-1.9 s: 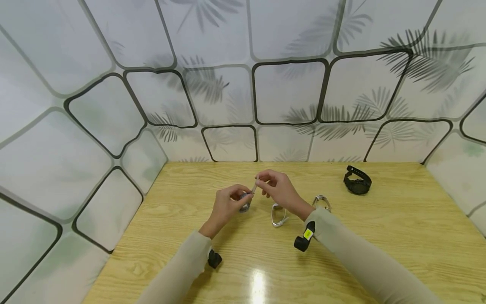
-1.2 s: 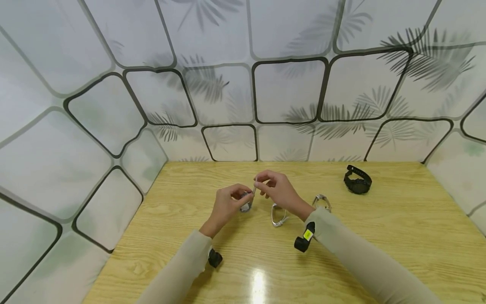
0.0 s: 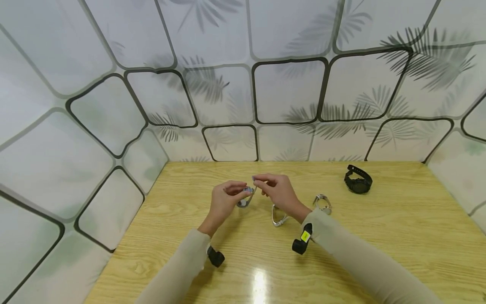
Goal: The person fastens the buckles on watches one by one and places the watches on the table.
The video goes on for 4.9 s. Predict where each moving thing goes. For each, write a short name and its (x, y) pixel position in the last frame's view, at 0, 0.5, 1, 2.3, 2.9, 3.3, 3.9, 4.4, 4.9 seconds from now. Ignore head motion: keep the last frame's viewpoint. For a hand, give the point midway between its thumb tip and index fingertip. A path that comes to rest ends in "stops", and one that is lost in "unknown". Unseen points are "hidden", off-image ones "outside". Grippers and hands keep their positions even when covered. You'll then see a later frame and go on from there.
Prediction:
right hand: (253, 180) (254, 186) (254, 191) stops

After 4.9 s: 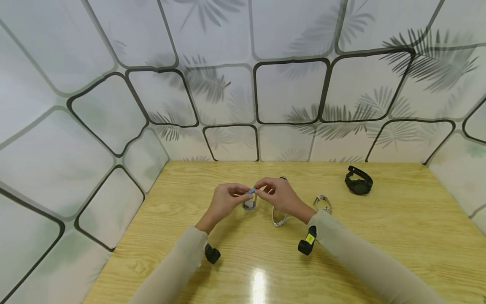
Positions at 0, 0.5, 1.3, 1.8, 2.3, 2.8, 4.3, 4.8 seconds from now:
small blue-grey watch: (250, 201) (249, 202) (246, 201) (245, 192) (246, 194) (247, 191) (244, 194) (244, 194)
left hand: (252, 193) (252, 196) (251, 194) (244, 183) (243, 183) (245, 190) stops

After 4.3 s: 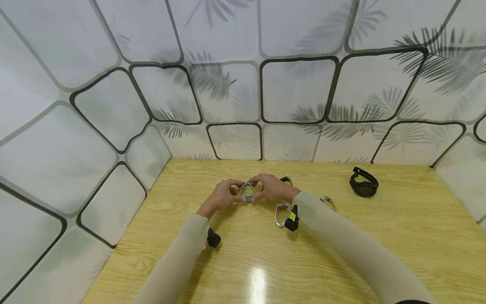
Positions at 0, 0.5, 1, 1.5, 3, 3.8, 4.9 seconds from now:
left hand: (246, 191) (245, 191) (246, 192) (245, 192) (283, 170) (329, 175) (357, 177)
right hand: (249, 191) (249, 191) (248, 191) (248, 189) (305, 167) (354, 170) (371, 177)

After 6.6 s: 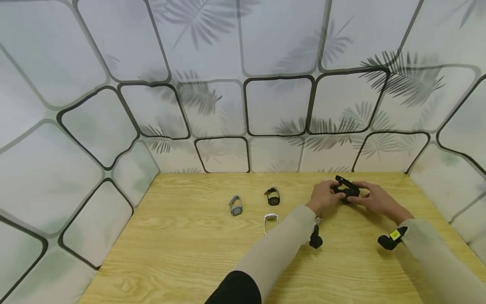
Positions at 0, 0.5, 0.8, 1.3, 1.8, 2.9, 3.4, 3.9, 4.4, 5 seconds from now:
large black watch: (346, 190) (348, 186) (348, 184) (345, 185) (342, 184) (339, 192) (339, 197) (338, 198) (335, 199) (333, 200)
left hand: (342, 188) (341, 183) (339, 179) (334, 178) (330, 179) (329, 186) (327, 193) (325, 187) stops
right hand: (349, 190) (350, 185) (349, 182) (346, 183) (347, 179) (349, 179) (345, 182) (345, 180) (344, 182) (341, 185)

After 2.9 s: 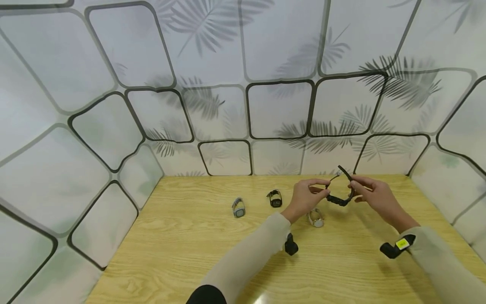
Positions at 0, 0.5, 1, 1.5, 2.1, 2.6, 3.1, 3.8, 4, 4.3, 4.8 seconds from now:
large black watch: (339, 192) (339, 196) (338, 197) (337, 197) (335, 199) (334, 198) (332, 199) (333, 200) stops
right hand: (350, 180) (346, 183) (346, 181) (345, 183) (342, 186) (342, 186) (341, 190) (337, 191) stops

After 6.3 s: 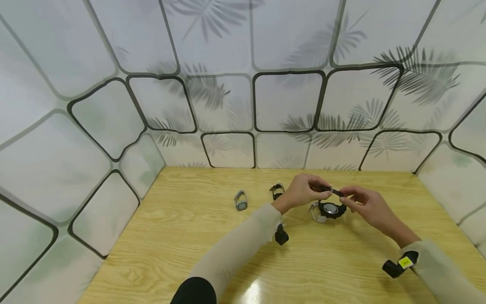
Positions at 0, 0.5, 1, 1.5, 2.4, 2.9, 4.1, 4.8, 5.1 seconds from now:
large black watch: (331, 204) (333, 202) (334, 200) (333, 198) (327, 191) (323, 191) (325, 197) stops
right hand: (339, 195) (340, 192) (344, 193) (341, 191) (338, 177) (327, 178) (334, 180) (341, 181) (341, 179)

